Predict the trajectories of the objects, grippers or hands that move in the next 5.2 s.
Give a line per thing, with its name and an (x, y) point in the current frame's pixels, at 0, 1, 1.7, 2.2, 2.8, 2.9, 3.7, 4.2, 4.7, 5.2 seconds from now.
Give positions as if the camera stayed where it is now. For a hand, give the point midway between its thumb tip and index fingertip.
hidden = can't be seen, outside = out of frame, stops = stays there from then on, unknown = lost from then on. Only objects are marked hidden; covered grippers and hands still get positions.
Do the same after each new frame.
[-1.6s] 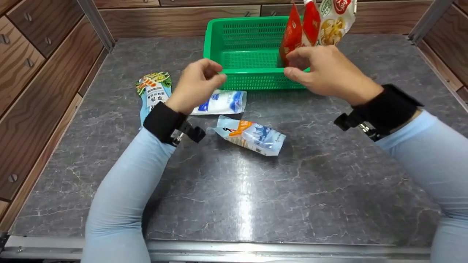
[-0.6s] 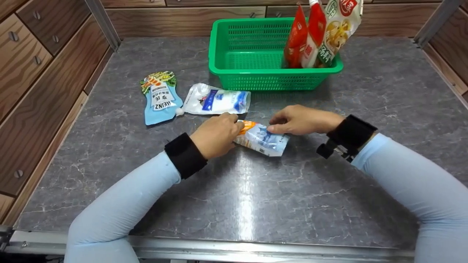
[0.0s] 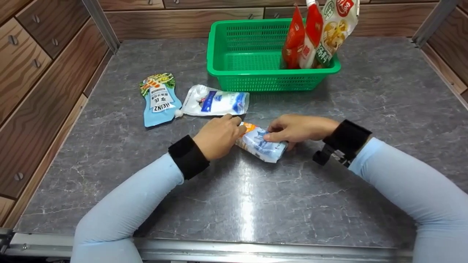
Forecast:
light blue salt pouch with orange band: (257, 141) (272, 133) (272, 128) (276, 111) (269, 102) (270, 102) (271, 105) (276, 112) (282, 120) (281, 125)
left hand: (243, 138) (256, 127) (256, 122) (257, 108) (278, 100) (277, 98) (279, 101) (283, 110) (288, 118) (284, 109)
right hand: (272, 142) (270, 129) (275, 126) (285, 111) (286, 103) (287, 103) (286, 110) (291, 103) (302, 100) (300, 105)

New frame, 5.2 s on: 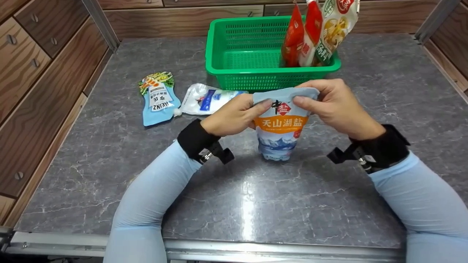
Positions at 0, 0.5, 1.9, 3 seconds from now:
light blue salt pouch with orange band: (281, 123) (280, 127) (281, 123) (281, 113)
left hand: (282, 107) (279, 113) (216, 75) (220, 74)

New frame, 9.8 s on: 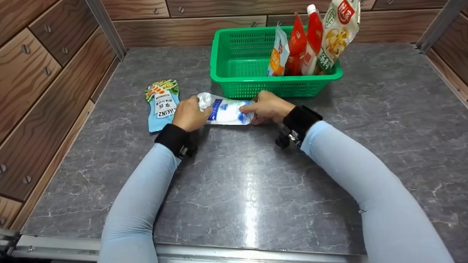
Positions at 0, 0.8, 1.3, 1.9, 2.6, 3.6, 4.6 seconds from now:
white salt pouch with blue band: (225, 111) (228, 117) (231, 117) (248, 115) (263, 119) (273, 96) (269, 98)
left hand: (214, 110) (209, 116) (211, 114) (224, 112) (241, 115) (254, 106) (279, 109)
right hand: (251, 118) (255, 120) (260, 118) (280, 114) (288, 116) (305, 109) (295, 113)

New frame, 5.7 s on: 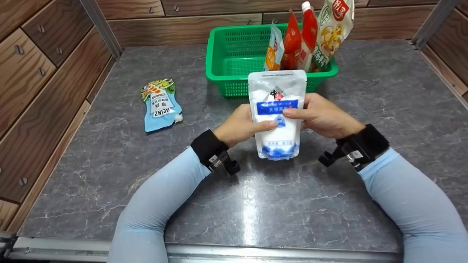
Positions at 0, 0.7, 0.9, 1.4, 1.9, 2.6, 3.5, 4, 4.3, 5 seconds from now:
white salt pouch with blue band: (278, 115) (284, 125) (285, 125) (284, 122) (282, 119) (284, 116) (282, 119) (281, 119) (282, 116) (275, 94)
left hand: (284, 123) (289, 135) (289, 135) (288, 132) (284, 127) (245, 98) (217, 82) (220, 78) stops
right hand: (287, 114) (304, 100) (305, 99) (304, 95) (304, 93) (304, 92) (301, 98) (301, 97) (301, 95) (293, 73)

